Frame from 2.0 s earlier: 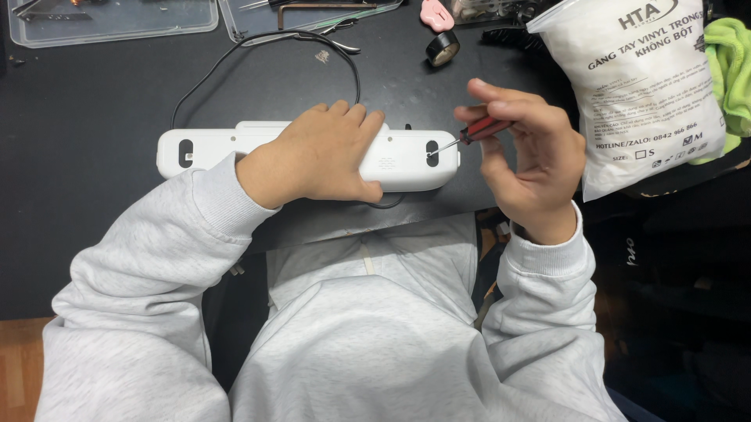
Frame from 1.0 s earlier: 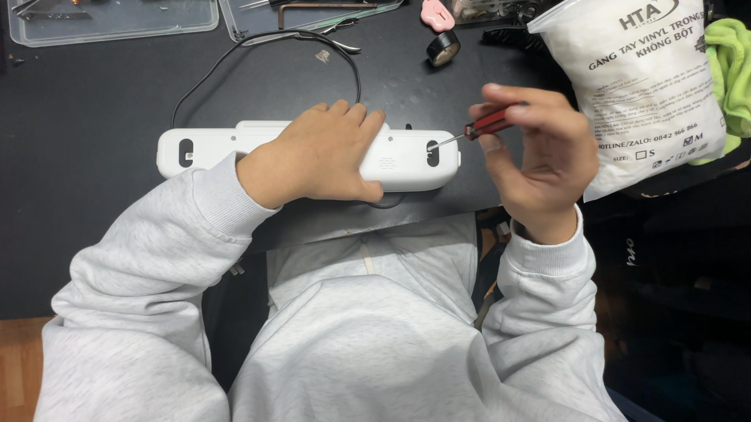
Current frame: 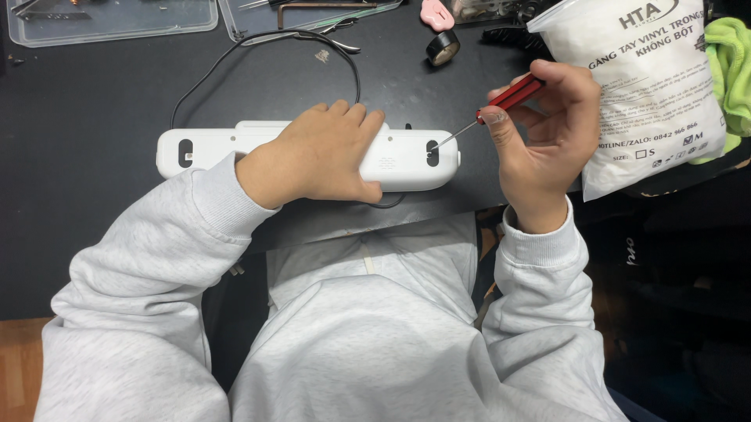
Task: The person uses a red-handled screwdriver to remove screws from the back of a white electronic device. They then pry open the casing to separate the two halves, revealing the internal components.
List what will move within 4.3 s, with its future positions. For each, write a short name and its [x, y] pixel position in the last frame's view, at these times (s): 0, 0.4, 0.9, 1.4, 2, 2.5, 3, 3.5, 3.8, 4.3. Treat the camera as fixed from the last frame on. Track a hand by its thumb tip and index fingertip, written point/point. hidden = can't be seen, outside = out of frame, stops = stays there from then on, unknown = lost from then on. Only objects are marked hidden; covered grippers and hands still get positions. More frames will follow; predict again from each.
red-handled screwdriver: [499, 104] [496, 107] [481, 123] [499, 96] [499, 80] [503, 77] stops
left hand: [379, 192]/[372, 131] [380, 194]/[373, 131] [379, 193]/[373, 131] [378, 196]/[373, 132] [379, 191]/[370, 128] [420, 150]/[405, 146] [412, 131]/[410, 152] [405, 135]/[413, 152] [404, 141]/[410, 158] [406, 134]/[414, 156]
right hand: [486, 102]/[538, 71] [483, 106]/[531, 75] [467, 126]/[502, 97] [486, 97]/[524, 58] [491, 72]/[521, 40] [493, 69]/[527, 39] [495, 68]/[533, 38] stops

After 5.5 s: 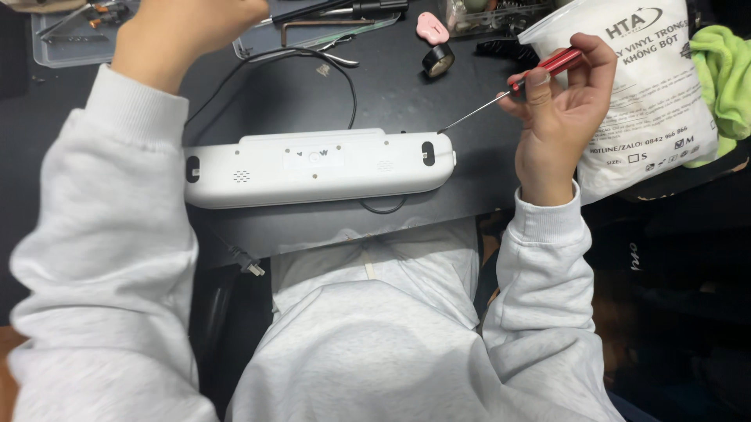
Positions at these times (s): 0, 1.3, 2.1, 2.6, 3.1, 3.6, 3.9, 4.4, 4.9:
red-handled screwdriver: [530, 77] [537, 76] [550, 74] [555, 76] [639, 74] [635, 121] [522, 130] [417, 138] [422, 142]
white device's bottom casing shell: [313, 169] [313, 169] [311, 170] [314, 169] [350, 154] [276, 54] [309, 79] [301, 89] [306, 91]
white device's upper half with internal components: hidden hidden hidden hidden [348, 120] [333, 49] [358, 76] [339, 73] [336, 69]
left hand: [232, 12]/outside [339, 157]/[345, 92] [347, 201]/[336, 147] [330, 204]/[351, 145] [357, 178]/[383, 107] [359, 100]/[338, 13] [353, 94]/[369, 51] [322, 80]/[351, 58] [327, 88]/[336, 57]
right hand: [535, 63]/[572, 43] [542, 64]/[583, 40] [556, 61]/[598, 39] [567, 61]/[608, 40] [674, 66]/[729, 54] [643, 117]/[705, 122] [488, 123]/[478, 97] [380, 186]/[409, 142] [385, 186]/[412, 138]

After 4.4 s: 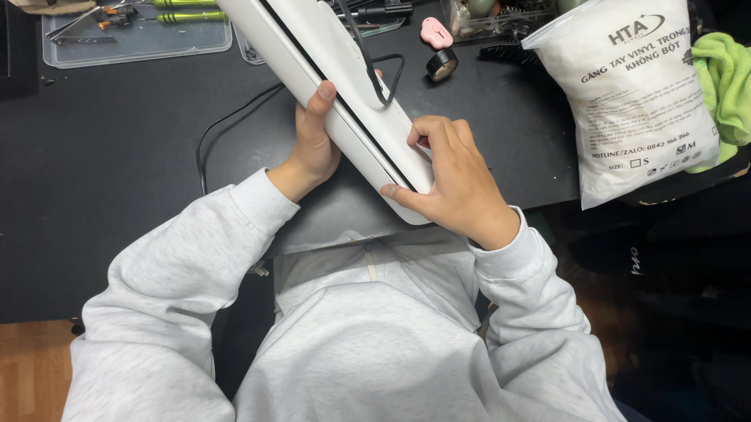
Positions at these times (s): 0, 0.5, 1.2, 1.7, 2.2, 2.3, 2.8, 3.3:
red-handled screwdriver: [422, 141] [427, 144] [430, 143] [443, 143] [453, 134] [452, 131] [465, 129] [495, 118]
white device's bottom casing shell: [307, 91] [312, 93] [302, 91] [305, 94] [308, 100] [306, 98] [309, 94] [330, 110]
white device's upper half with internal components: [346, 76] [343, 72] [342, 73] [352, 70] [351, 70] [351, 70] [382, 56] [448, 67]
left hand: [329, 83]/[357, 61] [335, 90]/[342, 59] [331, 94]/[344, 64] [337, 97]/[349, 64] [335, 99]/[341, 66] [331, 97]/[339, 65] [307, 87]/[342, 59] [285, 93]/[353, 64]
right hand: [384, 188]/[414, 145] [390, 187]/[417, 141] [396, 185]/[421, 141] [409, 183]/[430, 137] [413, 178]/[437, 130] [412, 177]/[437, 130] [426, 166]/[455, 123] [466, 152]/[486, 111]

